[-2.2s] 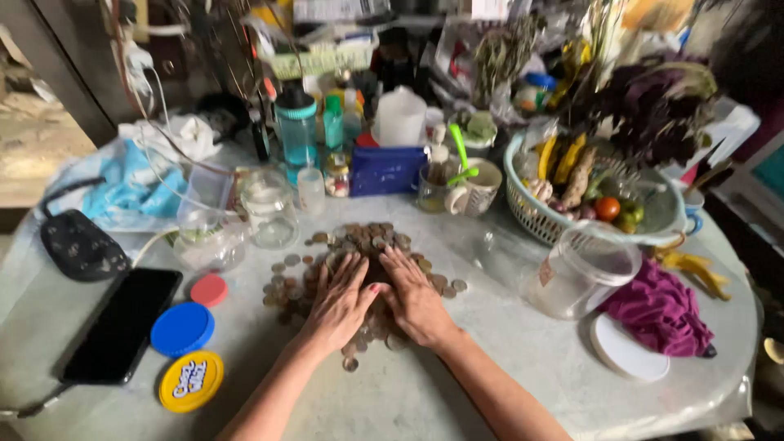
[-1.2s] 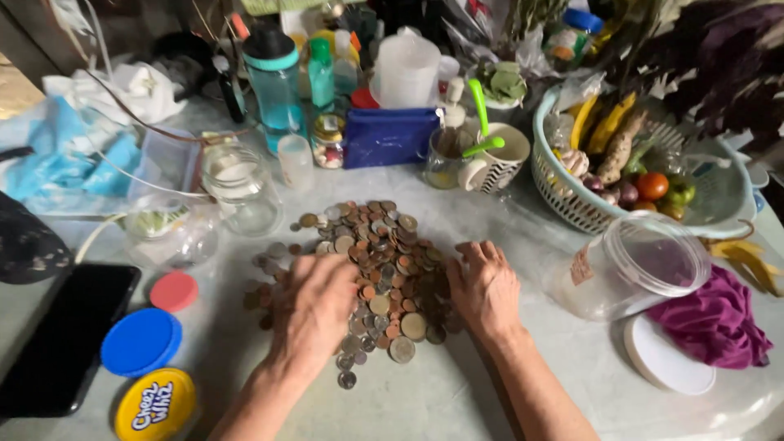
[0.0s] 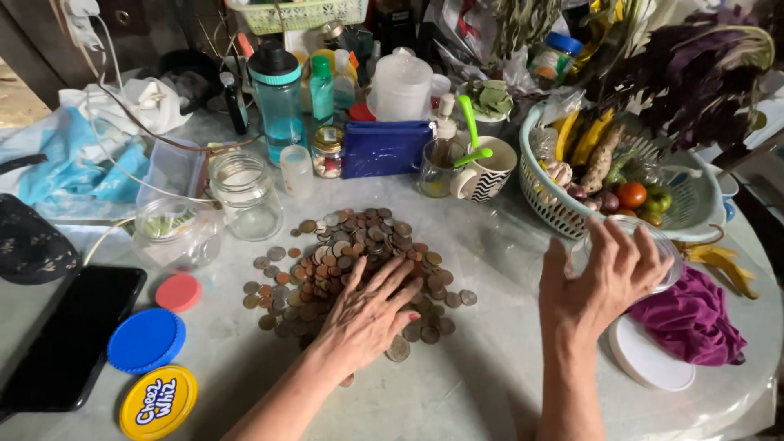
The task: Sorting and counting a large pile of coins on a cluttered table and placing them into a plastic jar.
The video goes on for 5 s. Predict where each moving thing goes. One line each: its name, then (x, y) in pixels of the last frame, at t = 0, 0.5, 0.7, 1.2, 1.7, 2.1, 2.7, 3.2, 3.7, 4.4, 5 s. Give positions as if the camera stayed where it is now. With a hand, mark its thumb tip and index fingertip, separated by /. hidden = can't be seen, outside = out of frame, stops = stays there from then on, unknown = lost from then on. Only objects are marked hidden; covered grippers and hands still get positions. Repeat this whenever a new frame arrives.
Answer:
clear plastic jar: (619, 260) (538, 236) (505, 218) (507, 215) (507, 215) (507, 215) (507, 215) (507, 215) (511, 215) (452, 241) (424, 260)
pile of mixed coins: (355, 279) (368, 273) (366, 275) (375, 278) (369, 280) (373, 276) (370, 279) (375, 283) stops
large pale gold coin: hidden hidden hidden hidden hidden (367, 304) (367, 305) (376, 299) (414, 268) (401, 264) hidden
left hand: (412, 313)/(415, 281) (408, 310)/(409, 279) (404, 310)/(406, 278) (381, 288)/(387, 270) (368, 304)/(374, 280) (350, 289)/(362, 282) (371, 311)/(364, 293) (368, 293)/(373, 287) (404, 264)/(403, 261) (389, 268)/(389, 258) (403, 274)/(401, 271)
right hand: (554, 240)/(591, 220) (530, 249)/(531, 224) (498, 230)/(494, 207) (463, 273)/(461, 255) (438, 293)/(427, 280) (443, 289)/(438, 278) (447, 285)/(444, 267) (497, 246)/(590, 208) (480, 251)/(546, 203) (449, 284)/(499, 212) (427, 299)/(458, 229)

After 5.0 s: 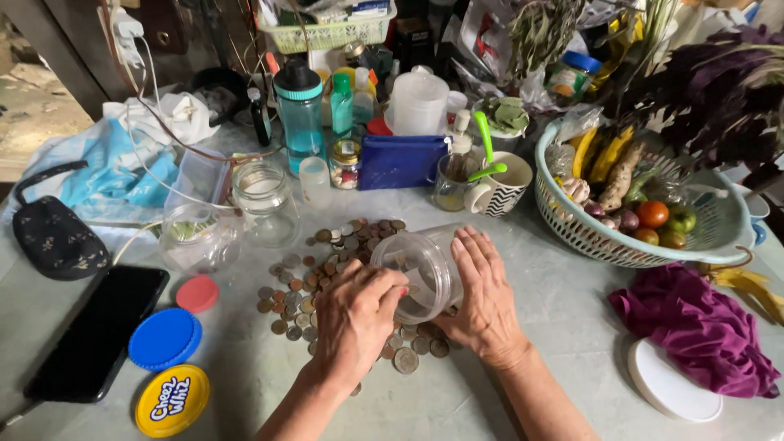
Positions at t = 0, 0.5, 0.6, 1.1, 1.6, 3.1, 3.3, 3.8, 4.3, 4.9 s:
clear plastic jar: (424, 272) (480, 235) (502, 224) (509, 229) (515, 231) (502, 237) (503, 236) (500, 238) (475, 251) (427, 272)
large silver coin: (405, 360) (405, 360) (405, 360) (405, 360) (405, 360) hidden (395, 290) (394, 294) (394, 298) (399, 283)
left hand: (402, 285)/(399, 283) (388, 270)/(392, 259) (388, 274)/(392, 263) (362, 312)/(370, 316) (349, 299)/(354, 298) (396, 342)/(400, 341) (368, 294)/(380, 295) (376, 329)/(368, 317) (385, 295)/(383, 291) (394, 276)/(392, 269)
right hand: (427, 311)/(455, 241) (457, 282)/(516, 221) (469, 267)/(536, 213) (474, 267)/(545, 221) (477, 268)/(548, 224) (471, 275)/(542, 222) (470, 271)/(540, 225) (470, 276)/(539, 223) (458, 291)/(516, 225) (431, 317)/(466, 238)

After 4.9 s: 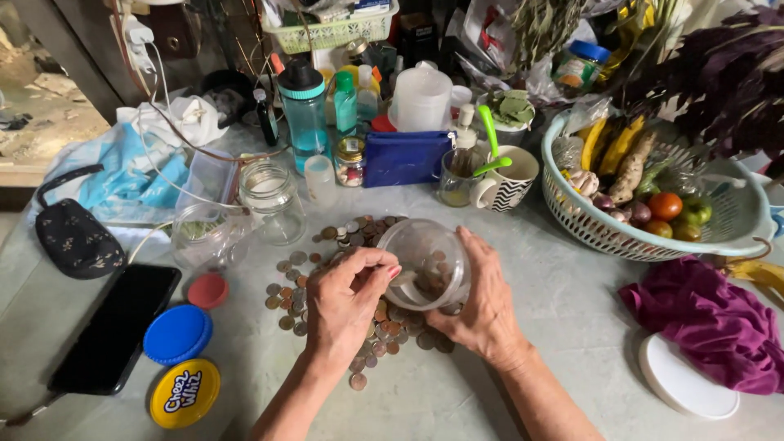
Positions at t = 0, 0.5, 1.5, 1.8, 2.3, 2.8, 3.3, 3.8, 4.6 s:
clear plastic jar: (426, 265) (501, 228) (490, 230) (482, 236) (450, 252) (434, 267) (509, 226) (516, 227) (509, 226)
large pale silver coin: hidden hidden (373, 292) (379, 286) (385, 268) hidden hidden hidden hidden
left hand: (392, 268)/(390, 262) (364, 272)/(369, 267) (362, 286)/(372, 276) (367, 284)/(375, 269) (369, 272)/(376, 252) (392, 272)/(402, 260) (402, 302)/(418, 282) (361, 308)/(379, 307) (360, 321)/(395, 317)
right hand: (431, 310)/(464, 230) (464, 271)/(535, 212) (464, 270)/(529, 212) (464, 276)/(529, 214) (458, 297)/(497, 222) (444, 313)/(475, 232) (481, 268)/(550, 211) stops

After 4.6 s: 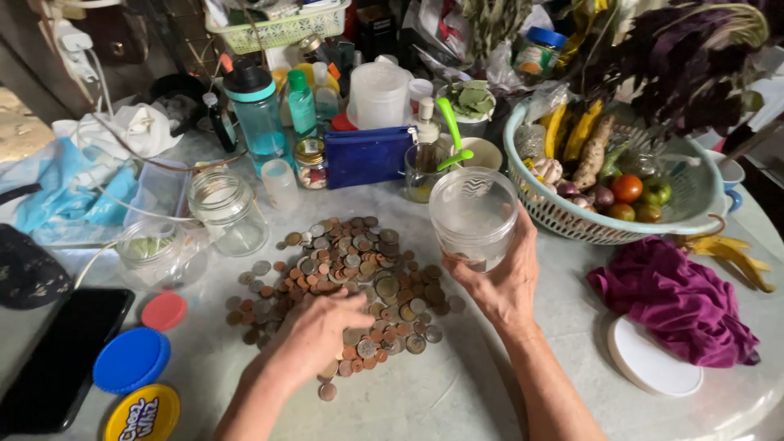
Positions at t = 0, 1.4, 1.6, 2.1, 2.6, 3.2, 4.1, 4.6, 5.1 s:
clear plastic jar: (473, 219) (429, 245) (400, 261) (424, 246) (465, 226) (453, 231) (435, 241) (395, 268) (411, 255)
left hand: (332, 325)/(368, 318) (347, 272)/(348, 260) (351, 272)/(350, 263) (336, 262)/(338, 250) (299, 277)/(312, 278) (342, 306)/(340, 301) (321, 272)/(323, 261) (332, 268)/(330, 256) (305, 259)/(310, 250)
right hand: (448, 258)/(516, 202) (427, 290)/(477, 216) (412, 311)/(442, 225) (421, 293)/(469, 216) (435, 270)/(501, 209) (429, 277)/(491, 210) (425, 287)/(480, 212) (406, 319)/(434, 232) (408, 301)/(450, 225)

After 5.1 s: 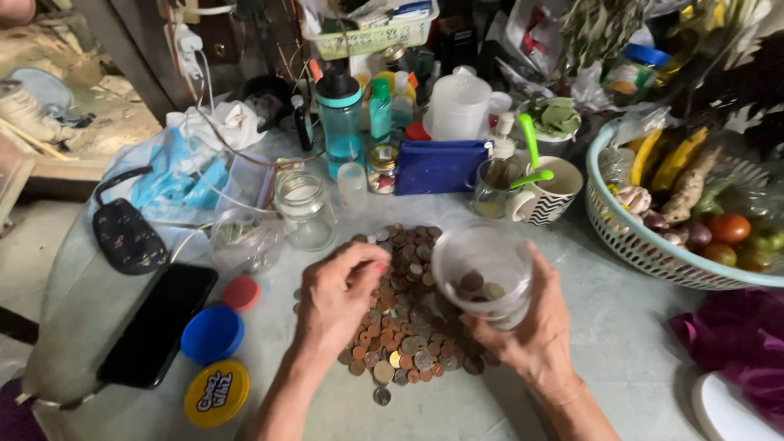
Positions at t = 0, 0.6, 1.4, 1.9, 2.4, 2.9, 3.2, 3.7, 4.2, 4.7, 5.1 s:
clear plastic jar: (483, 274) (519, 256) (543, 253) (533, 253) (530, 255) (523, 257) (522, 257) (530, 254) (536, 253) stops
shiny gold coin: hidden hidden hidden hidden (381, 304) (400, 309) (403, 310) hidden hidden hidden hidden
left hand: (378, 264)/(383, 255) (341, 295)/(344, 292) (340, 301)/(349, 286) (331, 311)/(341, 302) (372, 297)/(375, 283) (387, 301)/(391, 290) (389, 299)/(396, 287) (385, 307)/(415, 284) (360, 306)/(367, 309) (376, 291)/(400, 264) (369, 290)/(395, 259)
right hand: (473, 320)/(530, 249) (493, 300)/(566, 235) (510, 295)/(591, 237) (504, 296)/(581, 235) (502, 299)/(580, 238) (500, 300)/(579, 239) (498, 299)/(577, 238) (501, 296)/(584, 238) (507, 295)/(588, 236) stops

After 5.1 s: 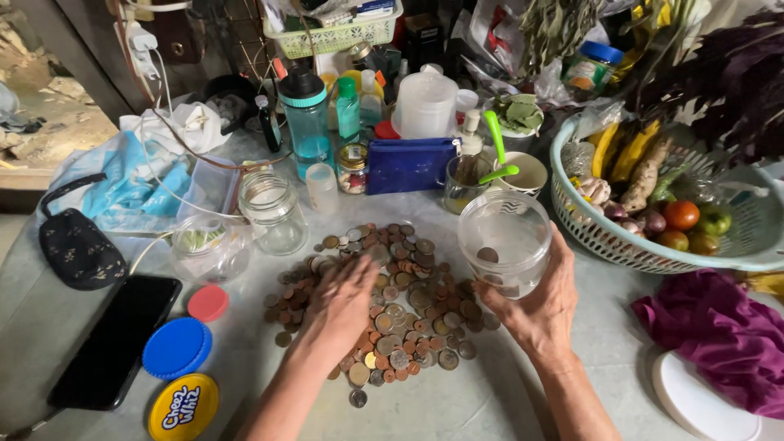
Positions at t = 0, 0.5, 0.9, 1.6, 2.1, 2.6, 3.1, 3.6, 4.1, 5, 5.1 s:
clear plastic jar: (505, 243) (501, 244) (500, 246) (500, 245) (499, 246) (497, 246) (515, 239) (497, 239) (481, 245) (498, 240) (519, 234)
silver-rimmed gold coin: hidden hidden hidden (409, 306) (394, 305) (380, 304) hidden hidden hidden hidden hidden
left hand: (346, 292)/(370, 259) (357, 286)/(367, 279) (372, 276)/(372, 280) (399, 299)/(398, 289) (383, 296)/(388, 286) (368, 296)/(377, 289) (376, 283)/(383, 278) (419, 305)/(419, 284) (413, 266)/(408, 260) (437, 236)/(435, 226) (432, 232)/(431, 222)
right hand: (480, 285)/(551, 226) (477, 288)/(549, 226) (477, 288)/(547, 228) (476, 286)/(551, 226) (476, 288)/(547, 228) (474, 289)/(547, 228) (491, 281)/(564, 222) (479, 283)/(549, 220) (469, 289)/(531, 223) (478, 282)/(546, 220) (494, 274)/(560, 219)

